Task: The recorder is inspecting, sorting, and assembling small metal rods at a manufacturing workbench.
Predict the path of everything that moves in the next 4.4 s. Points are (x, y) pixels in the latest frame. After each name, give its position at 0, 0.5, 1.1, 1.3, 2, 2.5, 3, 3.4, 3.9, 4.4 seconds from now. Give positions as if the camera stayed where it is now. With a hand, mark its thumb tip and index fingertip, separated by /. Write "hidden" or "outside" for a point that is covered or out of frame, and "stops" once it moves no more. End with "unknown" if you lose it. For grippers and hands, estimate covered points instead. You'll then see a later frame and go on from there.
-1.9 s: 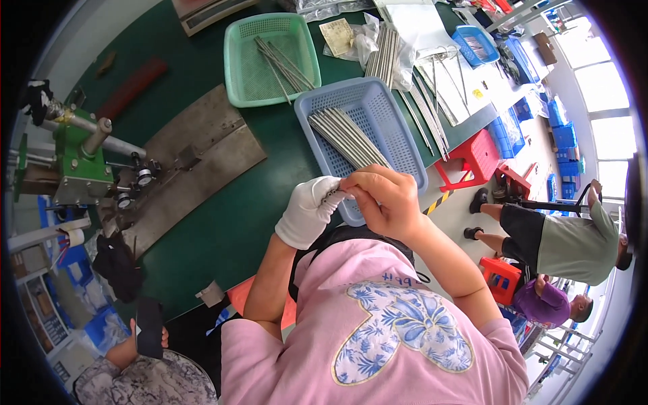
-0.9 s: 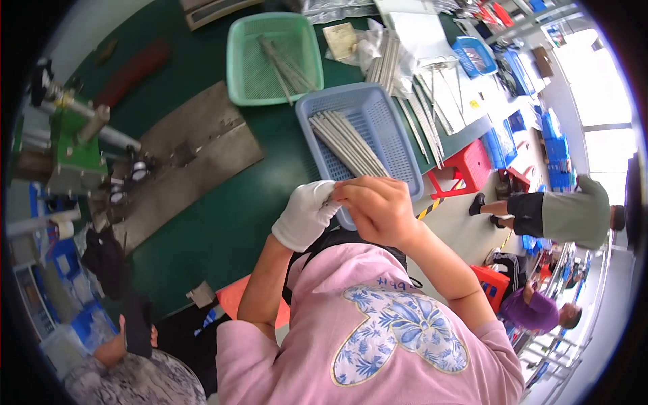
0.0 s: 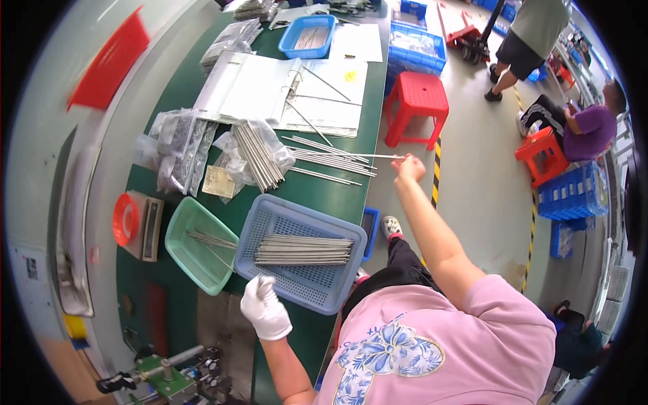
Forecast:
bundle of thin metal rods: (260, 285) (324, 196) (335, 192) (340, 164) (270, 327) (285, 316) stops
small metal gauge pin: hidden hidden (399, 181) (396, 181) (331, 223) (278, 323) hidden hidden hidden hidden
left hand: (266, 281)/(265, 275) (357, 180)/(353, 180) (358, 180)/(355, 179) (345, 158)/(341, 160) (255, 325)/(258, 320) (285, 309)/(285, 309) (283, 310)/(281, 308) stops
right hand: (409, 154)/(404, 153) (369, 185)/(365, 186) (406, 179)/(403, 182) (402, 177)/(399, 181) (336, 213)/(334, 216) (280, 312)/(274, 314) (275, 317)/(270, 321) (275, 317)/(269, 323) (271, 325)/(268, 327) (274, 327)/(269, 329)

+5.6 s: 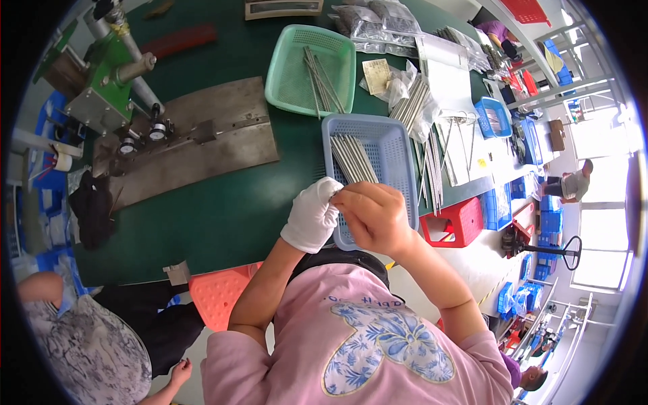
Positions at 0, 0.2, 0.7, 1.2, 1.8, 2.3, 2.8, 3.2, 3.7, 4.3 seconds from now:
bundle of thin metal rods: (333, 198) (327, 206) (324, 205) (320, 203) (329, 198) (328, 196) (330, 190) (331, 194) (344, 215) (345, 118)
small metal gauge pin: hidden hidden hidden hidden (341, 201) (339, 197) (337, 194) (350, 192) (373, 218) hidden
left hand: (340, 200)/(340, 196) (335, 203)/(337, 200) (331, 206)/(331, 204) (330, 209)/(331, 206) (342, 195)/(336, 195) (343, 199)/(334, 194) (341, 197)/(333, 193) (341, 196)/(334, 199) (360, 217)/(350, 216) (373, 164)/(351, 149)
right hand: (345, 205)/(340, 200) (343, 215)/(333, 206) (331, 215)/(329, 206) (340, 225)/(333, 211) (354, 201)/(350, 197) (341, 203)/(338, 195) (354, 196)/(351, 192) (364, 185)/(362, 183) (389, 215)/(387, 214) (456, 248)/(450, 247)

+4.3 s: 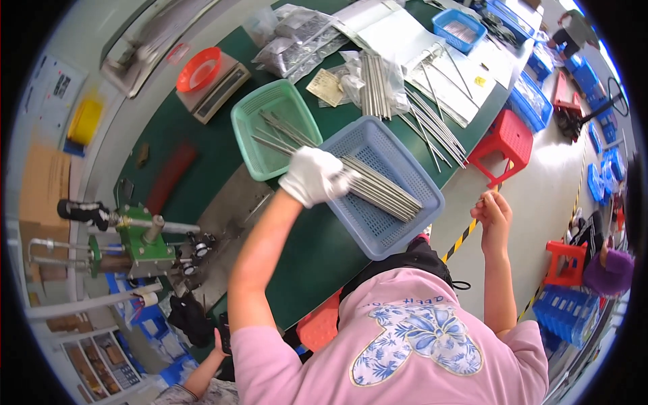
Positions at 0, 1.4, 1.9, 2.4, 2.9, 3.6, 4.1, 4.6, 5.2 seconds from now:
bundle of thin metal rods: hidden (388, 172) (297, 250) (319, 229) (349, 240) (354, 240) (356, 238) stops
left hand: (353, 178)/(328, 179) (406, 181)/(406, 177) (259, 257)/(274, 250) (319, 219)/(321, 214) (354, 228)/(353, 223) (362, 232)/(358, 223) stops
right hand: (488, 194)/(482, 196) (484, 219)/(479, 221) (447, 185)/(445, 190) (422, 197)/(418, 198) (385, 215)/(379, 214) (359, 230)/(353, 230) stops

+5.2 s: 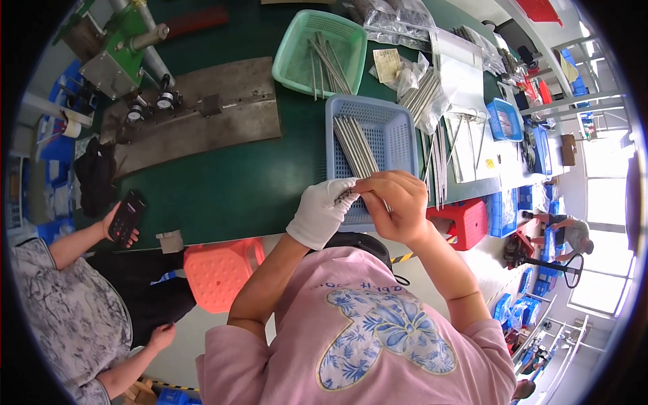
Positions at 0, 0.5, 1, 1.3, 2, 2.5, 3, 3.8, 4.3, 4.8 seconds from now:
bundle of thin metal rods: (343, 196) (344, 198) (342, 196) (341, 196) (341, 195) (341, 196) (242, 179) (312, 183) (297, 180) (307, 171)
left hand: (356, 194)/(357, 181) (355, 196)/(359, 181) (355, 195)/(358, 180) (351, 195)/(359, 178) (353, 195)/(361, 178) (355, 193)/(364, 181) (174, 178)/(184, 166) (289, 193)/(271, 186) (294, 173)/(303, 173) (326, 171)/(323, 179)
right hand: (368, 194)/(364, 188) (365, 197)/(361, 194) (364, 194)/(360, 191) (361, 197)/(356, 193) (360, 195)/(356, 193) (362, 197)/(355, 197) (323, 236)/(318, 237) (329, 178)/(322, 177) (301, 201)/(299, 196) (359, 192)/(352, 188)

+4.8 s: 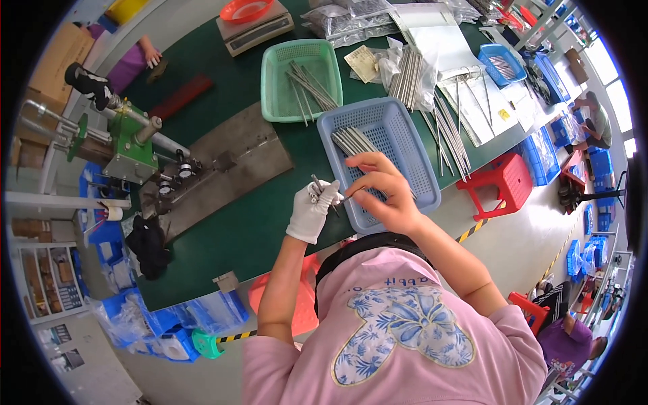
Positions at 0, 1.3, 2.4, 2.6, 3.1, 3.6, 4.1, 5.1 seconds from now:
bundle of thin metal rods: (319, 191) (333, 201) (338, 198) stops
left hand: (335, 185)/(336, 193) (346, 194)/(345, 188) (349, 192)/(349, 185) stops
right hand: (358, 196)/(351, 194) (347, 187)/(341, 185) (344, 187)/(341, 184) (345, 193)/(341, 188) (346, 190)/(340, 186) (345, 190)/(342, 189) (342, 186)/(337, 185) (338, 196)/(336, 192)

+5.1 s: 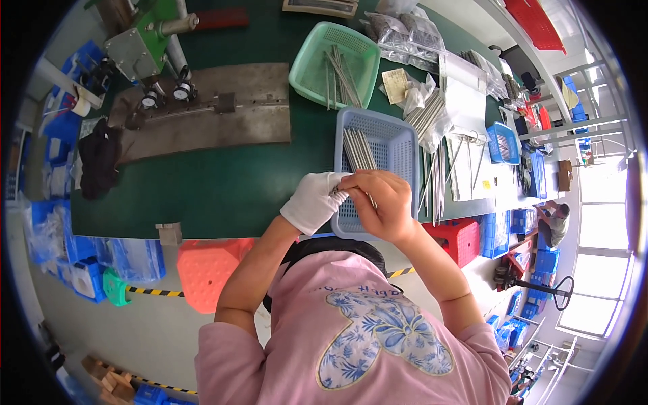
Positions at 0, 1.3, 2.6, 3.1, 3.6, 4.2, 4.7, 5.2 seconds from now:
bundle of thin metal rods: (337, 190) (337, 194) (285, 122) (339, 82) hidden hidden hidden hidden
single thin metal rod: hidden hidden (431, 195) (416, 214) (386, 170) hidden hidden hidden
left hand: (349, 189)/(353, 182) (348, 193)/(356, 184) (321, 113)/(296, 129) (339, 103)/(332, 87) (390, 186)/(400, 180) (375, 163)/(364, 158) (353, 157)/(348, 149) (420, 179)/(409, 166)
right hand: (350, 191)/(352, 186) (349, 195)/(350, 189) (475, 195)/(473, 192) (433, 264)/(433, 261) (387, 218)/(386, 213) (388, 202)/(387, 199) (385, 216)/(382, 214) (423, 294)/(421, 295)

